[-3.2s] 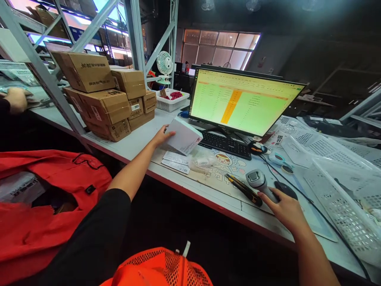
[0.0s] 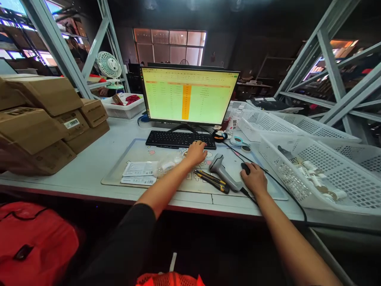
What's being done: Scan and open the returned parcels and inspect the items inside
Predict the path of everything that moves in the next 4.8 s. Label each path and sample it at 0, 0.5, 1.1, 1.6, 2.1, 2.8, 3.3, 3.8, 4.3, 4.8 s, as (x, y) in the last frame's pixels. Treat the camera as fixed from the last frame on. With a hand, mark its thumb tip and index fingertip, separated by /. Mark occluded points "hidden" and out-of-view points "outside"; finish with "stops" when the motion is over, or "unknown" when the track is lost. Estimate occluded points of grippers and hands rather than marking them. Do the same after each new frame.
left hand: (206, 152)/(206, 147) (212, 149)/(206, 142) (212, 151)/(206, 143) (212, 151)/(207, 144) (211, 150)/(207, 143) (211, 149)/(207, 142) (173, 133)/(173, 132) (158, 140)/(157, 135) (164, 146)/(161, 138) (165, 147)/(163, 139)

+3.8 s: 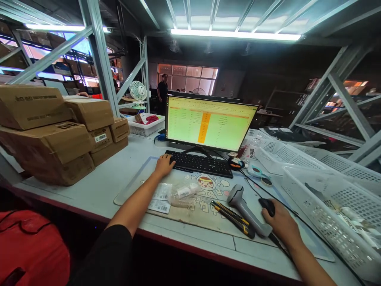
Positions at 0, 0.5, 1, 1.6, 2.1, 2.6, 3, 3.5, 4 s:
left hand: (173, 161)/(171, 156) (178, 167)/(175, 159) stops

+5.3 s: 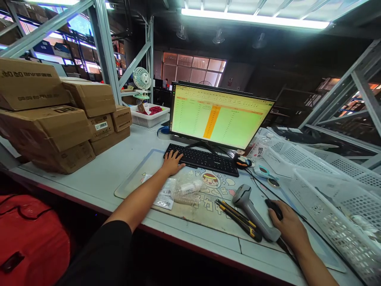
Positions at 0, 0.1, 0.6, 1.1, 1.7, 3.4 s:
black computer mouse: (274, 209) (274, 209) (273, 209) (273, 209) (283, 217) (283, 217)
flat white labelled packets: (166, 195) (166, 195) (166, 195) (166, 195) (163, 192) (201, 262)
left hand: (184, 164)/(183, 154) (185, 164)/(183, 155) (185, 164)/(184, 156) (182, 157)/(182, 152) (164, 194)/(162, 177) (190, 264)/(192, 246)
right hand: (270, 208)/(271, 201) (270, 208)/(270, 201) (269, 208)/(268, 201) (269, 209)/(270, 201) (215, 192)/(210, 177) outside/(207, 270)

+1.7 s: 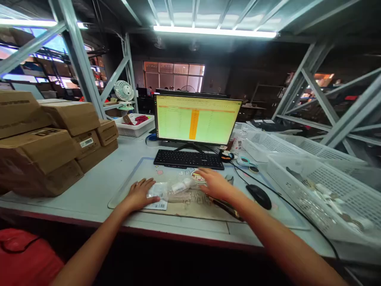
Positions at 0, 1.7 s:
flat white labelled packets: (157, 196) (190, 245)
left hand: (157, 198)/(155, 182) (183, 250)/(185, 236)
right hand: (202, 187)/(197, 174) (208, 270)/(196, 249)

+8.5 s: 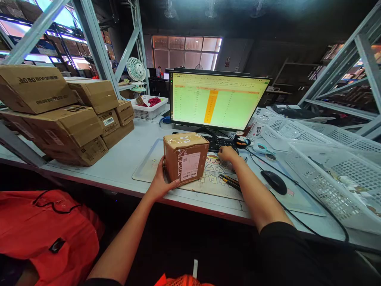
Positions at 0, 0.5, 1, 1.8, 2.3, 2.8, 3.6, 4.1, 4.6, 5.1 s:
yellow and black utility knife: (230, 182) (237, 189) (229, 173) (226, 177) (194, 173) (188, 170) (201, 164) (207, 163) (218, 176) (226, 183)
taped cardboard parcel with label: (186, 158) (178, 160) (178, 167) (179, 165) (159, 164) (157, 166) (178, 165) (180, 164) (186, 172) (189, 172)
left hand: (178, 180)/(164, 157) (167, 175)/(156, 150) (151, 172)/(153, 144) (167, 177)/(154, 154) (166, 173)/(175, 150) (161, 177)/(169, 150) (165, 182)/(159, 145) (163, 180)/(161, 146) (172, 174)/(160, 147) (190, 171)/(185, 163)
right hand: (219, 155)/(220, 155) (219, 167)/(220, 164) (221, 157)/(213, 158) (219, 176)/(215, 162) (190, 172)/(189, 161) (186, 169)/(186, 159) (199, 163)/(196, 155) (216, 167)/(211, 165) (215, 177)/(219, 173) (189, 157)/(188, 152)

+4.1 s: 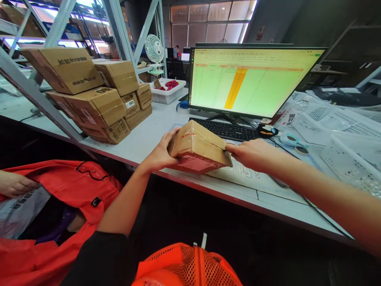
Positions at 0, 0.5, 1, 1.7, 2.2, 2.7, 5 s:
yellow and black utility knife: (228, 149) (237, 164) (245, 172) stops
taped cardboard parcel with label: (199, 148) (205, 156) (207, 157) (206, 160) (211, 158) (204, 158) hidden
left hand: (182, 161)/(180, 129) (191, 156)/(180, 130) (208, 156)/(203, 148) (212, 161)/(206, 148) (210, 159)/(206, 154) (207, 140)/(192, 147) unknown
right hand: (236, 154)/(231, 153) (233, 165)/(238, 162) (208, 142)/(207, 137) (211, 130)/(214, 136) stops

